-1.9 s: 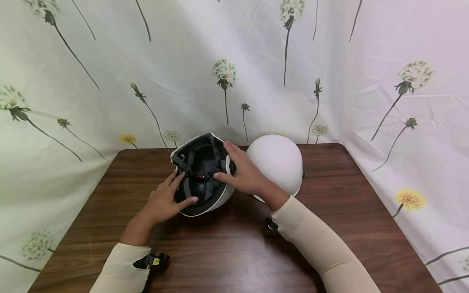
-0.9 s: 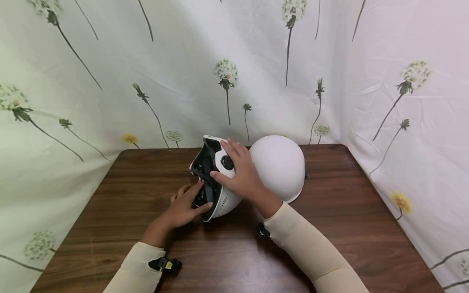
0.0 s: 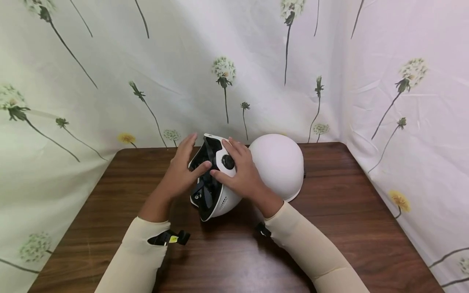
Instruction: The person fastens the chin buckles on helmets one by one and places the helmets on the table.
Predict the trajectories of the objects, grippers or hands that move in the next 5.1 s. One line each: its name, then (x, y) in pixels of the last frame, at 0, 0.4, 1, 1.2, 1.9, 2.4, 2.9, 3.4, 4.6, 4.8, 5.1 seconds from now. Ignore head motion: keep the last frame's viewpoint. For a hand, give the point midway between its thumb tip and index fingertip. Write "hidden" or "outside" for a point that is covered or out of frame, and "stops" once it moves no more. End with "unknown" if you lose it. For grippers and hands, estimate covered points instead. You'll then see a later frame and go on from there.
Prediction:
white helmet: (217, 179) (217, 179) (218, 179) (218, 178) (219, 177) (216, 177) (212, 175) (203, 176) (198, 178) (196, 179) (192, 174)
left hand: (195, 147) (203, 142) (202, 144) (201, 143) (200, 143) (194, 143) (184, 140) (167, 142) (159, 151) (157, 153) (153, 151)
right hand: (208, 155) (207, 155) (210, 154) (214, 155) (218, 163) (213, 162) (207, 165) (207, 163) (207, 163) (205, 163) (202, 162)

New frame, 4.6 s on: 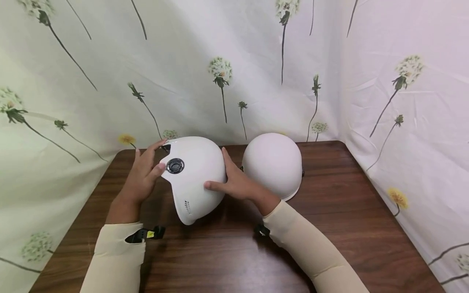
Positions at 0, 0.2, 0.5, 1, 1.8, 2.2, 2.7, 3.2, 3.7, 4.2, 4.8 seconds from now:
white helmet: (196, 177) (194, 178) (190, 173) (199, 172) (198, 173) (199, 176) (204, 178) (206, 182) (203, 179) stops
left hand: (157, 150) (155, 153) (150, 151) (163, 159) (159, 165) (167, 167) (173, 167) (176, 169) (180, 168) (191, 174) (195, 177)
right hand: (205, 162) (202, 163) (199, 161) (204, 159) (205, 173) (196, 181) (195, 182) (194, 182) (198, 181) stops

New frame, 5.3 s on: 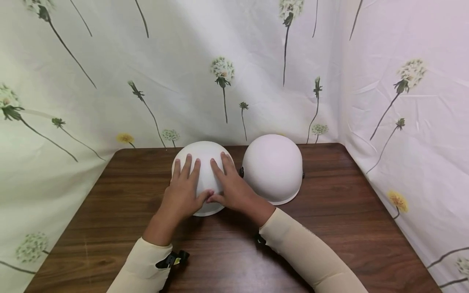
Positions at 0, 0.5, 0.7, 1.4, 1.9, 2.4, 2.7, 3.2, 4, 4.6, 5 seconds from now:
left hand: (196, 175) (195, 173) (195, 173) (213, 168) (214, 174) (212, 171) (212, 169) (230, 166) (252, 169) (256, 173) (257, 175)
right hand: (200, 180) (200, 178) (203, 178) (226, 174) (244, 173) (257, 172) (269, 170) (280, 168) (286, 166) stops

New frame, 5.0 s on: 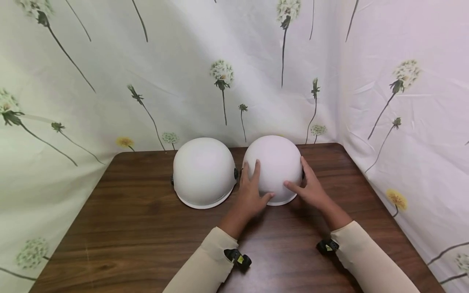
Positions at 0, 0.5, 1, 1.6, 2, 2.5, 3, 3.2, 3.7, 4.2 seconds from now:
pale pinkish-white helmet: (272, 170) (272, 170) (273, 169) (281, 166) (284, 166) (282, 167) (275, 166) stops
left hand: (257, 176) (261, 179) (263, 180) (266, 177) (264, 176) (259, 176) (255, 174) (254, 174) (256, 177) (249, 179)
right hand: (285, 167) (280, 170) (279, 171) (277, 171) (274, 173) (269, 175) (272, 167) (276, 162) (270, 164) (264, 170)

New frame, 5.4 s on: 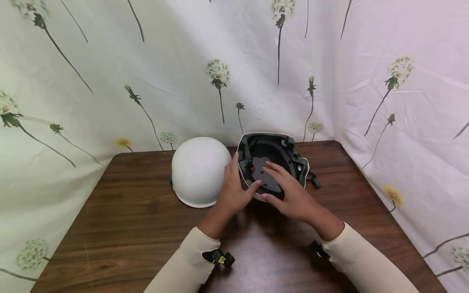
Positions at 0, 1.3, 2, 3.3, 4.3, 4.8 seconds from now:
left hand: (239, 167) (244, 157) (247, 156) (242, 159) (240, 153) (241, 145)
right hand: (252, 181) (291, 149) (285, 150) (286, 147) (296, 140) (295, 132)

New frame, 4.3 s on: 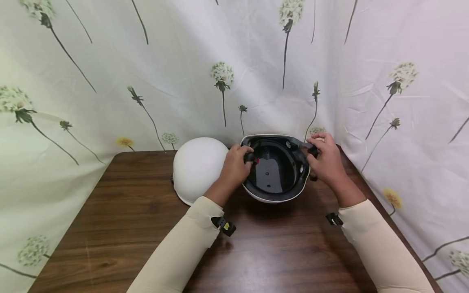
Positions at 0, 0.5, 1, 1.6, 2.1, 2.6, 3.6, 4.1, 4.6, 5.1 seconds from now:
right hand: (298, 146) (297, 139) (291, 149) (291, 159) (283, 165) (284, 159) (271, 156) (270, 156) (262, 156) (259, 159)

